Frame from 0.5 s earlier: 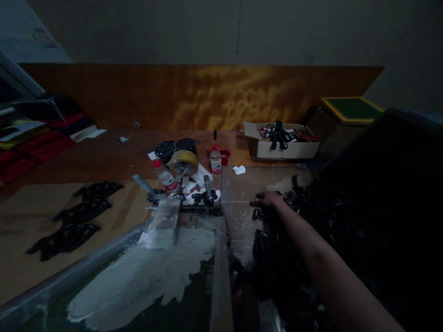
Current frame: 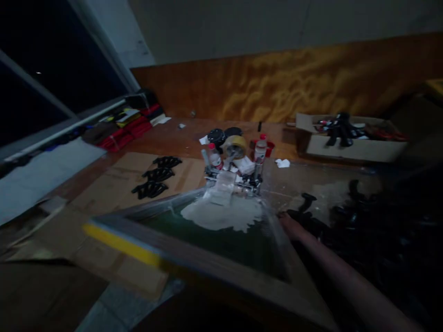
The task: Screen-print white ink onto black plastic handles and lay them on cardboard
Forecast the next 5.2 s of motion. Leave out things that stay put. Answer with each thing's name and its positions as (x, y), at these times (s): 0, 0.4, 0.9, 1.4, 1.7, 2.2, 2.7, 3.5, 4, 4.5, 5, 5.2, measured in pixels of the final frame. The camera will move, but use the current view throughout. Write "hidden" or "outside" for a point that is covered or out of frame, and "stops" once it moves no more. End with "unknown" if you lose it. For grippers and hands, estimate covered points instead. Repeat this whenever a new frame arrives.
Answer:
aluminium printing screen with yellow edge: (218, 229) (218, 229) (218, 229) (216, 216) (201, 248) (214, 251) (213, 254) (213, 214) (217, 215) (217, 215) (224, 210) (214, 246)
small ink squeegee: (223, 188) (223, 188) (223, 188) (223, 188) (223, 188) (211, 226) (195, 252) (217, 182) stops
black plastic handle: hidden hidden (204, 247) (201, 248) hidden hidden hidden (207, 251) (175, 253) (143, 255) (109, 258) (109, 258)
black plastic handle: hidden hidden hidden hidden hidden hidden hidden hidden hidden (285, 241) (221, 243) hidden

